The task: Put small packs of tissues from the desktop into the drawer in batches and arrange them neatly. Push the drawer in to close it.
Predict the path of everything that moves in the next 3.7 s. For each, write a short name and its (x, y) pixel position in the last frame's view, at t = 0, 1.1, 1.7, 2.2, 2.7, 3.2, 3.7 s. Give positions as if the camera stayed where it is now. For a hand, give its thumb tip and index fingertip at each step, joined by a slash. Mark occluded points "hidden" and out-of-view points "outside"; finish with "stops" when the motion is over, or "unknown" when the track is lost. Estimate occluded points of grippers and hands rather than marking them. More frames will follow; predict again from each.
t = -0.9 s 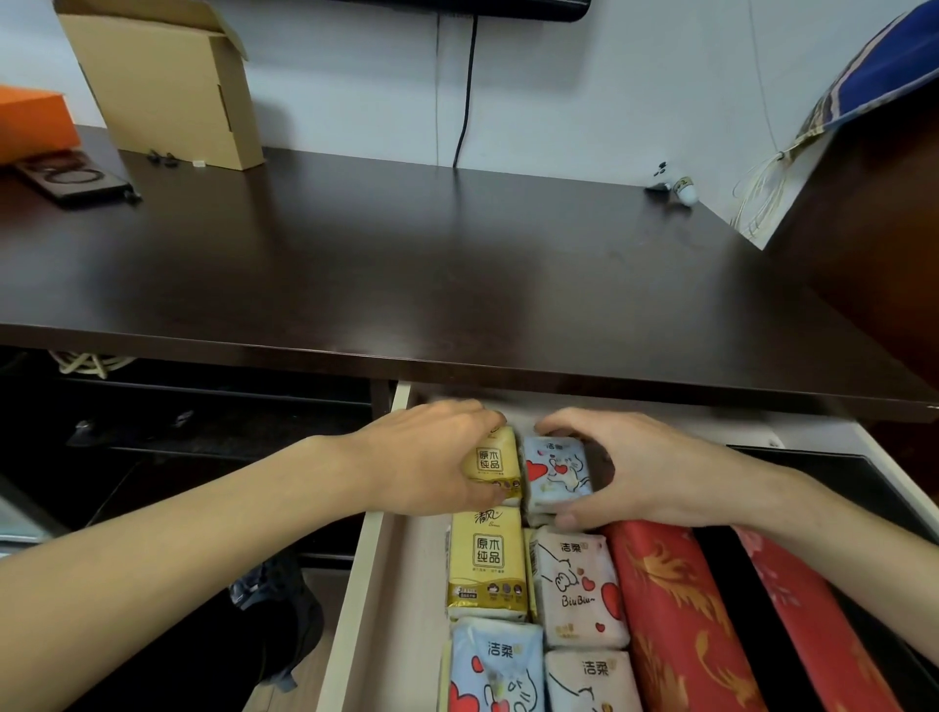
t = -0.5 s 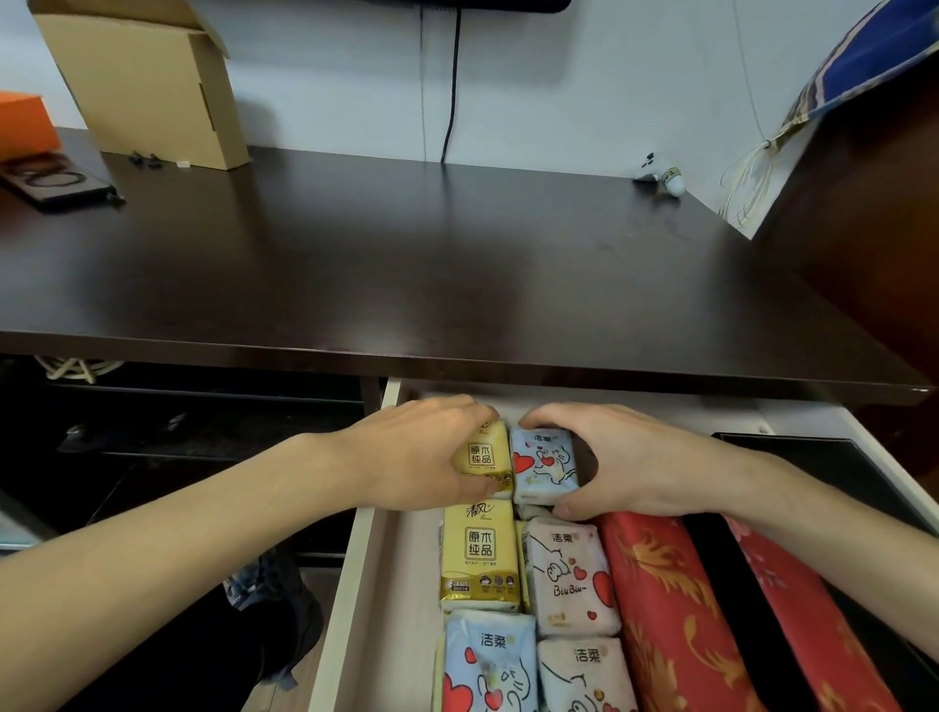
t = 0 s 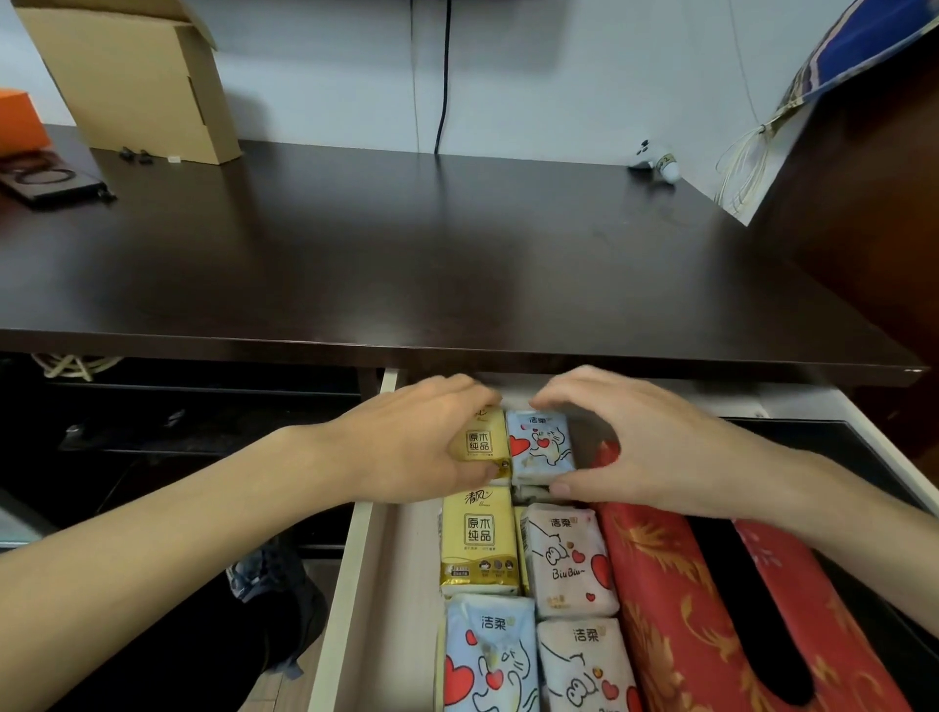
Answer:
drawer with silver-edged front: (631, 565) (631, 565) (631, 565) (631, 565) (656, 522) (635, 453) (624, 466)
yellow tissue pack: (480, 442) (502, 480) (502, 480) (502, 480) (502, 480) hidden hidden
left hand: (506, 467)/(512, 400) (507, 658)/(518, 577) outside/(525, 621) outside (473, 697)/(500, 614) (477, 487)/(484, 427) (457, 570)/(368, 491)
right hand: (544, 491)/(524, 407) outside/(595, 698) outside/(571, 655) outside (763, 699)/(731, 558) (679, 487)/(668, 412) (804, 526)/outside

